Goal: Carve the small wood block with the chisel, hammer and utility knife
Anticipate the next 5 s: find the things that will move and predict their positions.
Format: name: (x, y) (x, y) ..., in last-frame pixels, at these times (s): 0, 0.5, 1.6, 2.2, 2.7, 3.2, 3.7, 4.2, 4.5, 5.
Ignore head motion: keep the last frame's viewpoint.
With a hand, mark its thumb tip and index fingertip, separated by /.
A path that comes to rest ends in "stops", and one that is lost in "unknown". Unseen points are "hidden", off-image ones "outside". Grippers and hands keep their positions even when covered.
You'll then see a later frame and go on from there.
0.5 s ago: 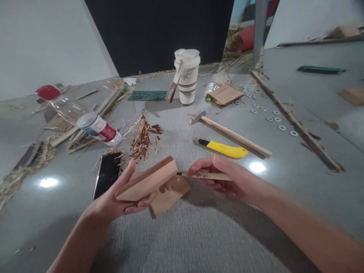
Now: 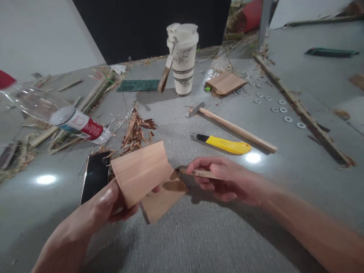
small wood block: (132, 173) (126, 161) hidden (148, 176) (155, 175) (162, 174) stops
wooden-handled chisel: (202, 174) (221, 166) (216, 174) (207, 172) (215, 171) (214, 174) (208, 175) stops
right hand: (207, 169)/(190, 177) (207, 170)/(199, 178) (205, 175)/(193, 183) (197, 173)/(187, 184) (202, 168)/(193, 181) (203, 171)/(191, 183) (197, 172)/(186, 183) (197, 173)/(186, 184) (198, 174)/(187, 185) (194, 172)/(196, 194)

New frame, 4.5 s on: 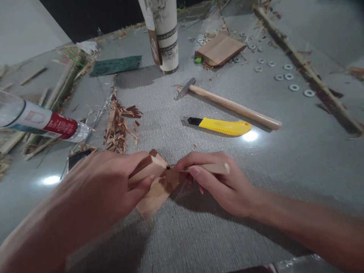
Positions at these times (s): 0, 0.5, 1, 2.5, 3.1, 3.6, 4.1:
small wood block: (147, 169) (148, 169) (148, 171) (161, 172) hidden hidden hidden
wooden-handled chisel: (201, 168) (200, 167) (195, 165) (190, 157) (189, 162) (188, 160) (186, 159)
wooden-handled hammer: (229, 105) (229, 105) (229, 105) (229, 105) (227, 105) (288, 69) (307, 154)
left hand: (150, 174)/(137, 182) (149, 175)/(138, 183) (152, 175)/(136, 186) (194, 171)/(192, 175) (192, 168)/(172, 181) (189, 169)/(168, 183) (184, 169)/(176, 179)
right hand: (187, 167)/(177, 179) (183, 165)/(187, 188) (176, 165)/(175, 183) (172, 174)/(172, 176) (247, 117)/(245, 114) (339, 98)/(319, 123) outside

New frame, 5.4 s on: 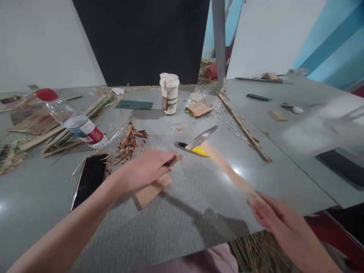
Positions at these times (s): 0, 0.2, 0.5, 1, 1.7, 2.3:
wooden-handled chisel: (175, 160) (174, 162) (173, 161) (170, 161) (167, 154) (174, 161)
wooden-handled hammer: (229, 171) (232, 165) (220, 178) (267, 151) (210, 131) (201, 133)
left hand: (170, 167)/(167, 170) (169, 168)/(167, 170) (168, 168)/(165, 170) (164, 169)/(162, 172) (172, 159)/(162, 167) (169, 166)/(166, 174)
right hand: (254, 195)/(265, 221) (252, 198)/(261, 222) (248, 199)/(262, 224) (267, 186)/(273, 211) (223, 141)/(226, 145) (167, 163)/(170, 161)

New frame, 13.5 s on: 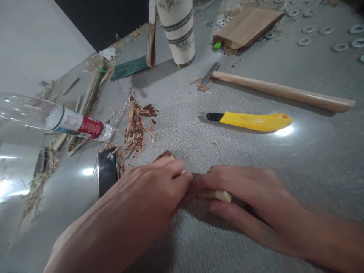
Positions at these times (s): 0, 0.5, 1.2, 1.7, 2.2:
wooden-handled chisel: (209, 194) (209, 191) (209, 192) (198, 180) (201, 178)
left hand: (176, 192)/(179, 200) (174, 191)/(182, 197) (170, 194)/(181, 198) (186, 184)/(184, 192) (192, 191)/(187, 191)
right hand: (204, 205)/(197, 203) (207, 199)/(197, 198) (202, 200)/(194, 200) (235, 134)/(224, 122) (246, 124)/(246, 120)

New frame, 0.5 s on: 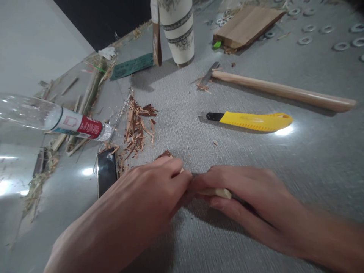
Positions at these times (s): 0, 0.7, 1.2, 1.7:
wooden-handled chisel: (209, 192) (209, 193) (198, 180) (201, 178)
left hand: (173, 191)/(182, 197) (169, 194)/(181, 198) (185, 185)/(184, 193) (192, 191)/(187, 191)
right hand: (207, 200)/(196, 199) (202, 201)/(193, 201) (235, 134)/(225, 121) (246, 124)/(246, 119)

